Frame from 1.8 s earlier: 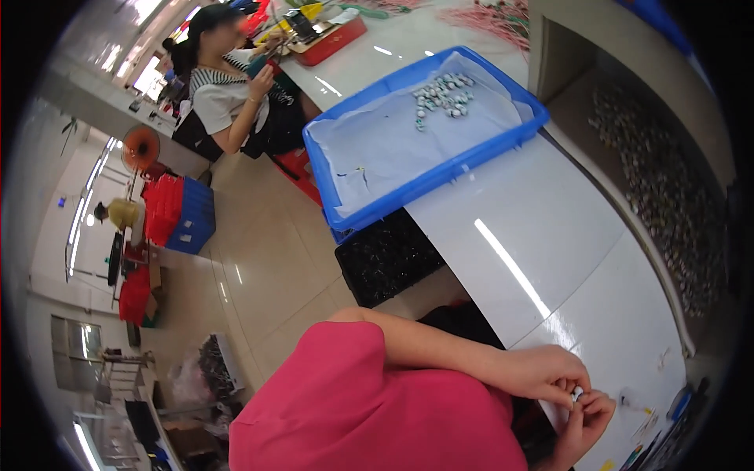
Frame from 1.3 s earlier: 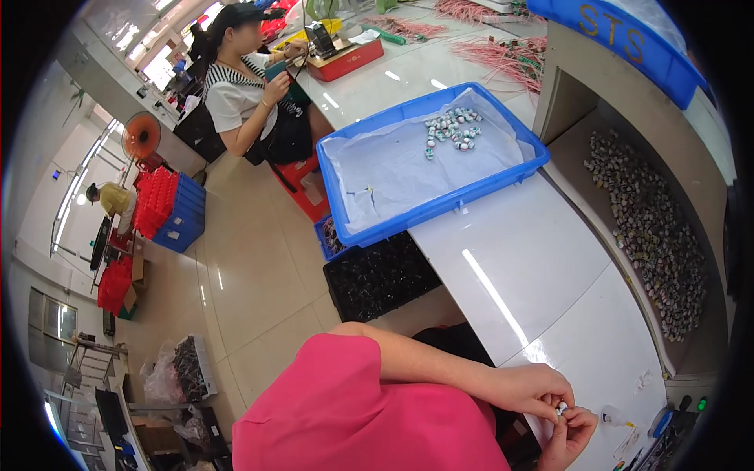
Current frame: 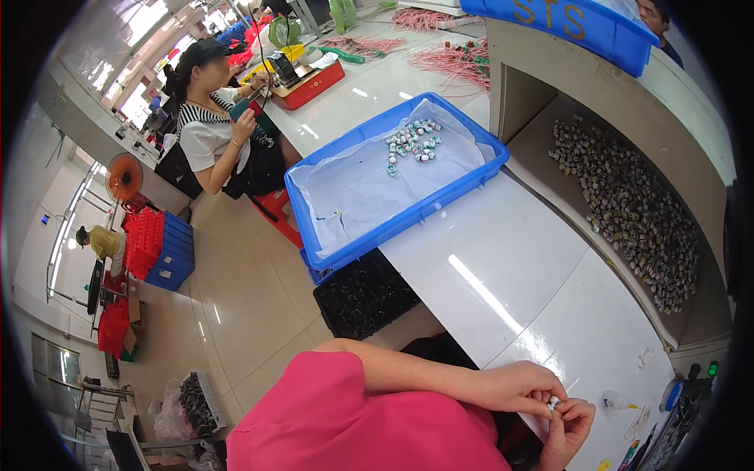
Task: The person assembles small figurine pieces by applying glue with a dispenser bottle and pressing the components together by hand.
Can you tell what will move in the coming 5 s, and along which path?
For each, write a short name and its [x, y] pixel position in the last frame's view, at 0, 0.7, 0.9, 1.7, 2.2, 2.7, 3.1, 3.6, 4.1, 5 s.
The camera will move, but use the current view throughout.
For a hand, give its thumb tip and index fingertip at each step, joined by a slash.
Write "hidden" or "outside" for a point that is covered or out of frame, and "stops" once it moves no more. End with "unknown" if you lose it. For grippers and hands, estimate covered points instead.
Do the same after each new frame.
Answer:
small white and teal figurine: [553, 403] [552, 405] [552, 404] [551, 411] [554, 401] [563, 399] [562, 377] [564, 383] stops
left hand: [544, 416]/[560, 399] [542, 418]/[558, 401] [542, 417]/[557, 400] [546, 422]/[560, 409] [544, 408]/[564, 397] [557, 398]/[572, 390] [561, 371]/[569, 365] [561, 380]/[572, 377] [558, 384]/[571, 380] [554, 386]/[565, 383]
right hand: [549, 415]/[564, 416] [547, 416]/[562, 417] [548, 415]/[563, 418] [548, 421]/[563, 426] [556, 412]/[566, 416] [564, 411]/[573, 409] [571, 429]/[584, 426] [561, 400]/[578, 381] [559, 399]/[576, 376] [555, 400]/[571, 383]

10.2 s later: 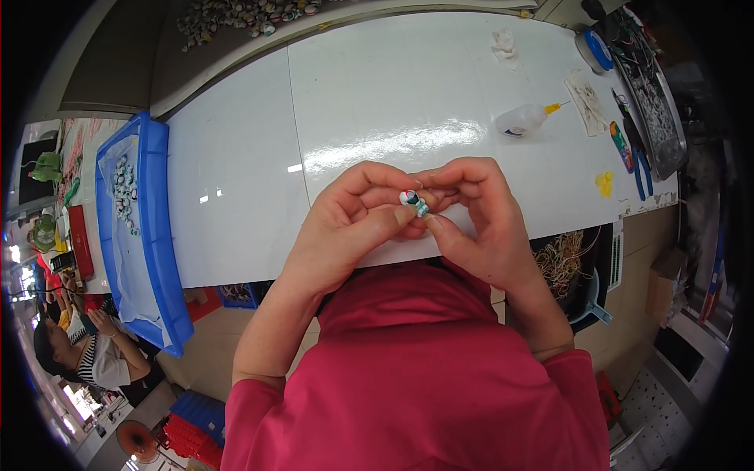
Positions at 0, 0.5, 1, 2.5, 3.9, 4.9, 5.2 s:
small white and teal figurine: [413, 203] [406, 203] [404, 203] [374, 202] [374, 210] stops
glue bottle with yellow nozzle: [522, 120] [522, 120] [522, 120] [585, 133] [473, 216] [483, 222] [486, 223]
left hand: [407, 207]/[411, 184] [396, 209]/[409, 184] [391, 208]/[412, 176] [379, 215]/[389, 176] [374, 233]/[379, 184] stops
right hand: [428, 219]/[438, 173] [424, 221]/[430, 182] [424, 221]/[428, 199] [559, 153]/[573, 119] [443, 257]/[470, 198] unknown

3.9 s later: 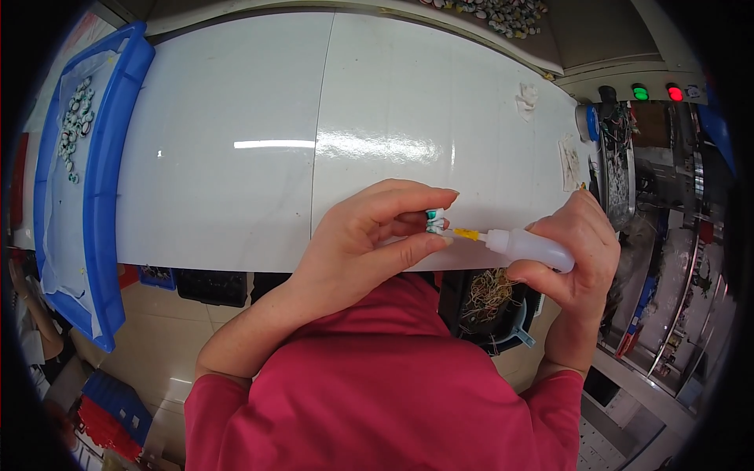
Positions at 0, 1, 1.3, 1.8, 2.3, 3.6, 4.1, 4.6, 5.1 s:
small white and teal figurine: [436, 221] [438, 224] [438, 223] [441, 222] [460, 240] [471, 234] [465, 231] [459, 228] [469, 248]
glue bottle with yellow nozzle: [524, 247] [522, 253] [522, 254] [568, 172] [550, 170] stops
left hand: [428, 244]/[450, 198] [431, 247]/[453, 200] [431, 246]/[452, 201] [436, 248]/[449, 204] [452, 262]/[455, 226] [464, 252]/[467, 237] [459, 249]/[458, 221] [454, 247]/[452, 226] [467, 275]/[457, 255]

